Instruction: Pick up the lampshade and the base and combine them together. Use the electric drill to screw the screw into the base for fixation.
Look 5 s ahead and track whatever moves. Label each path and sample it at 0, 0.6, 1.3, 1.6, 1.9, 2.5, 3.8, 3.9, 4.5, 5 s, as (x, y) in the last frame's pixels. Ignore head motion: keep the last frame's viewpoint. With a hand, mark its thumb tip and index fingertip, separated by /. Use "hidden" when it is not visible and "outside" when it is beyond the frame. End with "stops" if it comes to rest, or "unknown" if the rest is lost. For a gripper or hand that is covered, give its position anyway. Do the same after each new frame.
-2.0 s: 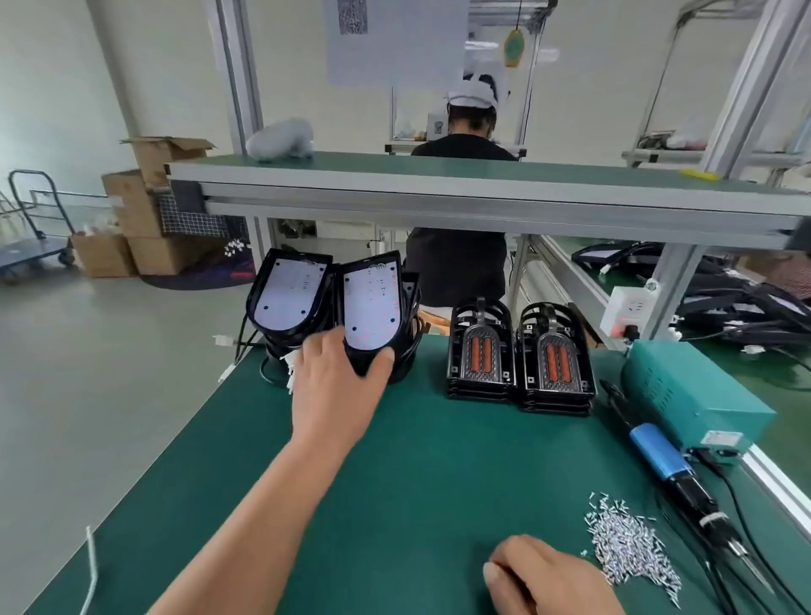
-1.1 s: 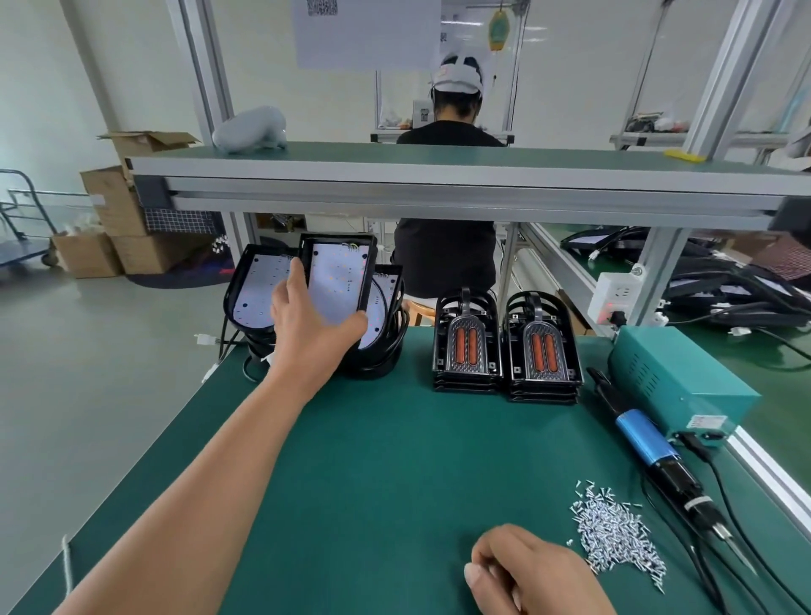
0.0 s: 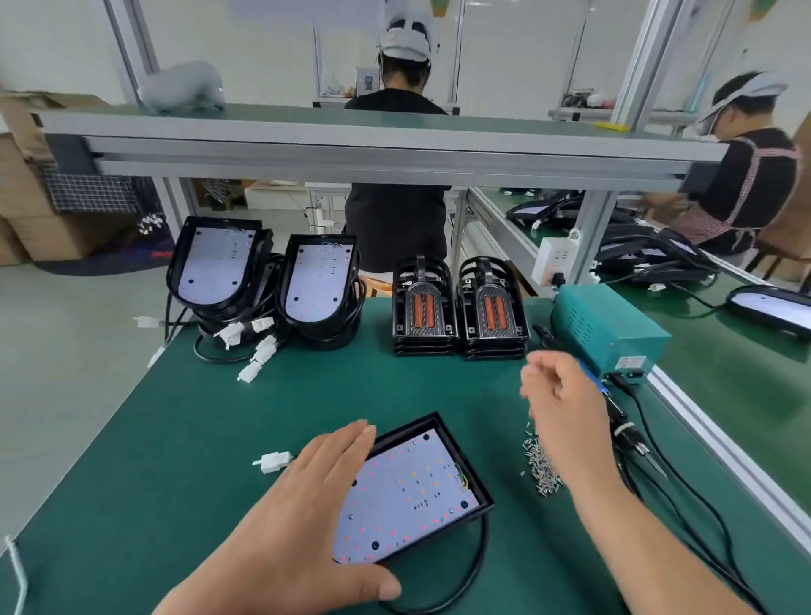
black lamp base with white LED board: (399, 495) (412, 497) (418, 494) (421, 500) (422, 503) (425, 492) (447, 492) stops
black lampshade with orange strips: (492, 304) (488, 299) (496, 322) (449, 428) (434, 480) (431, 484) (455, 479) stops
blue and black electric screwdriver: (606, 406) (606, 406) (606, 406) (606, 406) (606, 406) (606, 406) (616, 371) (630, 363) (650, 358) (650, 359)
left hand: (397, 593)/(371, 423) (389, 537)/(377, 432) (389, 572)/(367, 423) (388, 565)/(369, 420) (390, 564)/(362, 417) (396, 557)/(382, 439) (578, 452)/(558, 446) (586, 460)/(563, 447) (547, 431)/(555, 439) (554, 407)/(560, 408)
right hand: (528, 369)/(523, 361) (473, 317)/(513, 303) (495, 355)/(509, 311) (490, 472)/(464, 381) (476, 501)/(436, 417) (479, 472)/(456, 416) (619, 383)/(609, 402) (633, 376)/(609, 388) (651, 371)/(626, 379) (650, 371)/(623, 376)

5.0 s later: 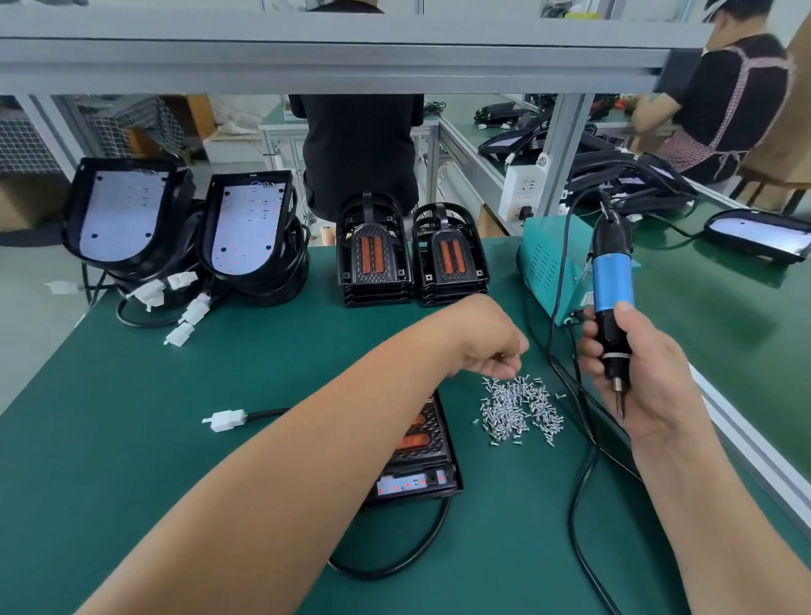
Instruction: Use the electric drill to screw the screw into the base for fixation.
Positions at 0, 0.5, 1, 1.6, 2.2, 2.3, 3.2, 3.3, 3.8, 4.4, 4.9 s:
black lamp base with white LED board: (399, 467) (399, 467) (399, 467) (399, 467) (399, 467) (399, 467) (399, 467) (399, 467) (399, 467) (382, 455) (382, 455)
black lampshade with orange strips: (412, 440) (412, 440) (412, 440) (412, 440) (412, 440) (412, 440) (412, 440) (412, 440) (412, 440) (390, 443) (389, 445)
blue and black electric screwdriver: (613, 292) (635, 287) (554, 242) (515, 265) (511, 273) (510, 274) (507, 280) (507, 284) (513, 303) (534, 274) (516, 273)
small silver screw: hidden (416, 296) (351, 319) (369, 331) (393, 347) (393, 349) (392, 351) (392, 351) (396, 348) (436, 395) (431, 395)
left hand: (510, 350)/(517, 351) (418, 301)/(419, 295) (347, 320)/(356, 319) (363, 339)/(370, 332) (388, 362)/(396, 353) (387, 361)/(395, 352) (390, 366)/(394, 354) (390, 366)/(394, 353) (389, 358)/(401, 351) (399, 388)/(400, 393) (402, 395)/(403, 398)
right hand: (613, 304)/(585, 312) (605, 295)/(591, 308) (537, 228)/(528, 238) (512, 245)/(504, 247) (490, 247)/(499, 252) (488, 249)/(499, 253) (502, 250)/(495, 260) (502, 255)/(496, 263) (521, 271)/(505, 282) (517, 255)/(516, 256) (496, 257)/(497, 248)

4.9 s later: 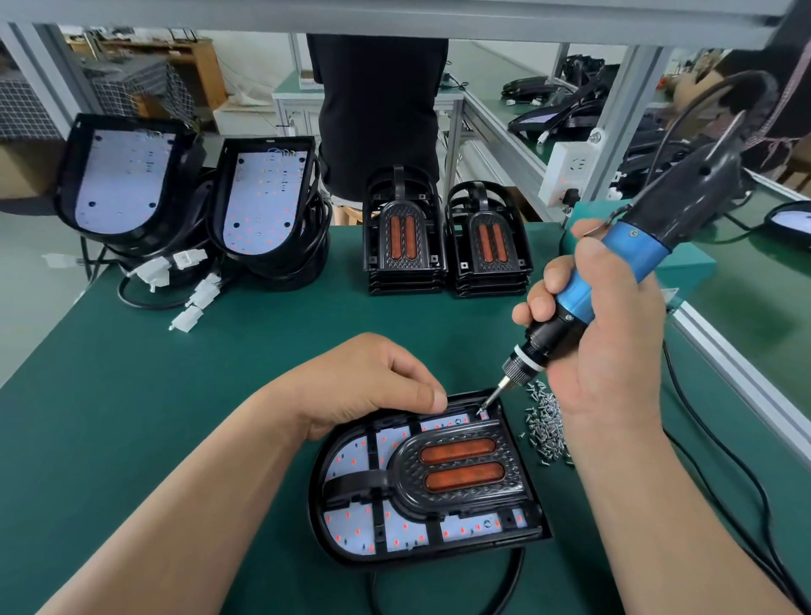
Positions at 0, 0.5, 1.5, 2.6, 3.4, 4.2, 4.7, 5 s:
blue and black electric screwdriver: (615, 269) (593, 263) (590, 267) (575, 274) (583, 276) (582, 275) (579, 283) (577, 284)
left hand: (443, 406)/(442, 406) (443, 407)/(443, 412) (450, 407)/(448, 414) (421, 351)/(444, 366) (421, 373)/(444, 371) (426, 376)/(444, 367) (430, 370)/(440, 354) (424, 367)/(427, 358)
right hand: (575, 247)/(573, 236) (535, 257)/(534, 229) (530, 273)/(520, 239) (552, 240)/(548, 248) (563, 239)/(558, 250) (554, 240)/(553, 249) (564, 247)/(556, 258) (561, 247)/(554, 259)

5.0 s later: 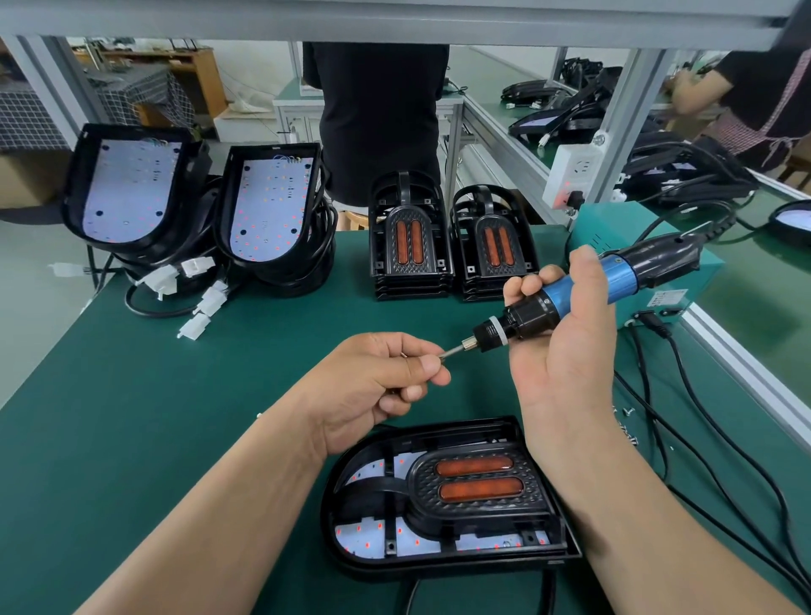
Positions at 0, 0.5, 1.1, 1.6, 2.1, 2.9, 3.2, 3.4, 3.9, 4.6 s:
black lamp base with white LED board: (446, 502) (446, 502) (446, 502) (446, 502) (449, 505) (457, 474) stops
black lampshade with orange strips: (452, 483) (452, 483) (452, 483) (452, 483) (455, 488) (465, 460) stops
blue and black electric screwdriver: (588, 287) (589, 287) (586, 294) (590, 285) (557, 279) (540, 266) (522, 272) (521, 274) (501, 286) (517, 286)
small silver screw: (441, 356) (440, 360) (444, 356) (435, 367) (422, 413) (419, 411) (411, 420) (410, 423) (406, 430) (404, 431)
left hand: (434, 372)/(437, 363) (441, 373)/(430, 376) (447, 372)/(439, 373) (394, 389)/(388, 404) (380, 445)/(377, 452) (399, 416)/(396, 415) stops
right hand: (572, 250)/(564, 262) (568, 253)/(564, 263) (574, 257)/(565, 268) (570, 250)/(562, 261) (523, 251)/(520, 255) (492, 253)/(496, 241) (468, 263)/(477, 248) (464, 268)/(473, 248) (438, 295)/(443, 256) (445, 292)/(454, 236)

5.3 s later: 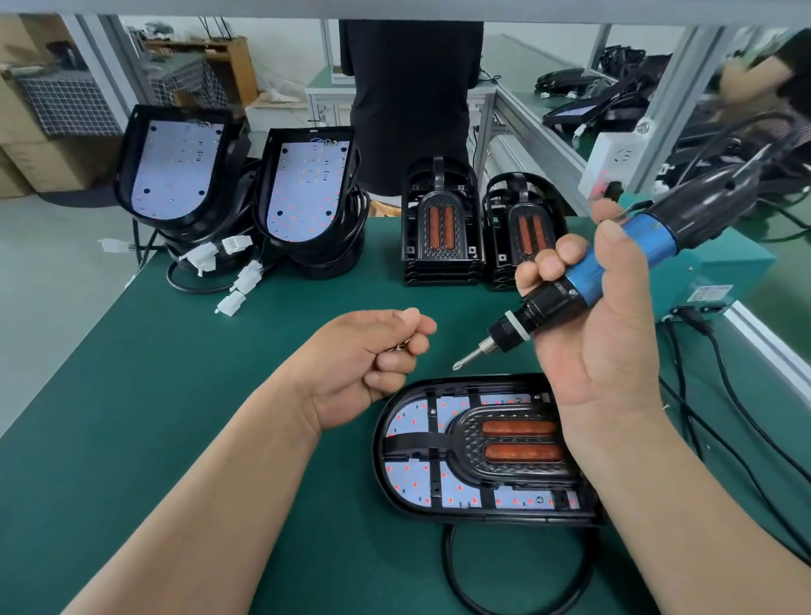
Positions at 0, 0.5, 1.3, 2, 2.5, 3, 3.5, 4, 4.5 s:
black lamp base with white LED board: (488, 453) (488, 453) (488, 453) (488, 453) (488, 453) (488, 453) (488, 453) (474, 438) (465, 421)
black lampshade with orange strips: (494, 443) (494, 443) (494, 443) (494, 443) (494, 443) (494, 443) (494, 443) (481, 426) (470, 412)
blue and black electric screwdriver: (618, 260) (624, 262) (627, 258) (625, 248) (617, 247) (612, 256) (617, 261) (596, 277) (562, 292)
small silver screw: hidden hidden hidden (441, 339) (442, 340) (445, 337) (440, 354) (429, 424) (425, 454)
left hand: (420, 319)/(431, 335) (420, 341)/(441, 337) (426, 328)/(429, 335) (433, 349)/(439, 347) (436, 349)/(439, 351) (434, 346)/(445, 343) (422, 357)/(423, 377) (415, 384)/(410, 391) (409, 375)/(403, 380)
right hand: (587, 231)/(585, 218) (593, 232)/(594, 221) (598, 227)/(598, 220) (598, 211)/(598, 209) (590, 213)/(590, 206) (608, 218)/(584, 218) (608, 219)/(587, 224) (577, 240)/(559, 241) (523, 267)/(515, 259)

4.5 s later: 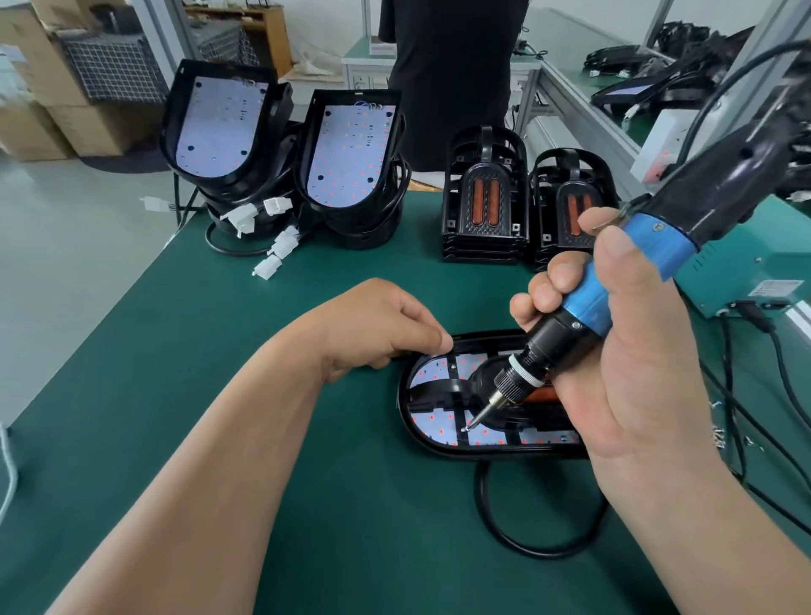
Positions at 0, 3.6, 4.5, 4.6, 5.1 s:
blue and black electric screwdriver: (634, 266) (700, 262) (664, 263) (654, 267) (629, 275)
small silver screw: (468, 427) (489, 356) (476, 412) (473, 418) (465, 436)
left hand: (447, 349)/(439, 354) (477, 363)/(473, 372) (447, 359)/(423, 366) stops
right hand: (592, 237)/(581, 229) (713, 230)/(669, 237) (621, 236)/(607, 223) (609, 240)/(598, 226) (575, 259)/(562, 238)

